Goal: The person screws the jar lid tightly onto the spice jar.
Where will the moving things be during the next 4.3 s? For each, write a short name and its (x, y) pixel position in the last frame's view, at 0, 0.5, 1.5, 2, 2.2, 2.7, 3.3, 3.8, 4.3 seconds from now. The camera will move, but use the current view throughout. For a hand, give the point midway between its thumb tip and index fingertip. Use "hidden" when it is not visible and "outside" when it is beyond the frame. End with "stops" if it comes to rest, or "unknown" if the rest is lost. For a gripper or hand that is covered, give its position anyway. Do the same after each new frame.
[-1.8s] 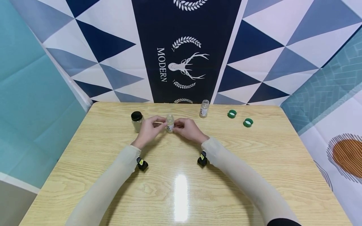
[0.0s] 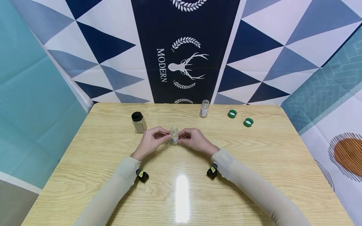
clear glass spice jar: (174, 136) (175, 137) (178, 141) (180, 143) (182, 144) (184, 146) (187, 147) stops
left hand: (176, 135) (177, 137) (181, 139) (183, 142) (184, 143) (186, 144) (188, 146) (190, 147) (192, 145)
right hand: (182, 140) (183, 141) (187, 145) (190, 147) (190, 148) (193, 149) (195, 151) (196, 152) (204, 143)

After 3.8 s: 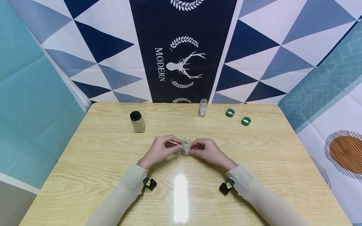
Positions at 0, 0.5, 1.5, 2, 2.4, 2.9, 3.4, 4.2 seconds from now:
left hand: (188, 145) (190, 143) (191, 144) (193, 147) (193, 150) (192, 153) stops
right hand: (194, 150) (202, 141) (245, 112) (258, 111) (258, 113) (254, 118) (253, 119) (251, 120)

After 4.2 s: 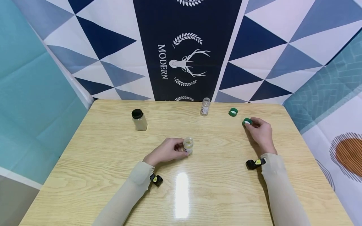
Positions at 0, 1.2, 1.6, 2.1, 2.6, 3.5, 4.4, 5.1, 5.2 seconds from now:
green screw lid: (247, 122) (237, 121) (233, 122) (227, 122) (218, 126) (209, 131) (205, 137) stops
right hand: (254, 120) (243, 120) (239, 121) (233, 122) (223, 125) (215, 131) (211, 137) stops

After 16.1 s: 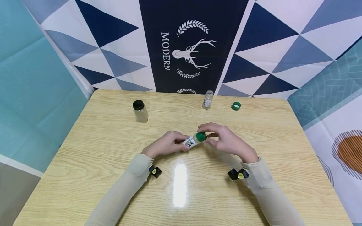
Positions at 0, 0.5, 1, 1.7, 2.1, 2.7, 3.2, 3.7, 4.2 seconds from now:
clear glass spice jar: (191, 141) (192, 141) (191, 142) (191, 142) (191, 141) (190, 140) (186, 141) (183, 137) (175, 118)
green screw lid: (201, 136) (201, 136) (200, 137) (200, 137) (200, 136) (196, 134) (187, 134) (184, 130) (175, 111)
left hand: (197, 144) (197, 144) (197, 144) (197, 143) (197, 144) (196, 144) (192, 144) (187, 134) (179, 116)
right hand: (208, 137) (208, 136) (208, 137) (208, 137) (207, 136) (201, 133) (197, 139) (190, 139) (183, 121)

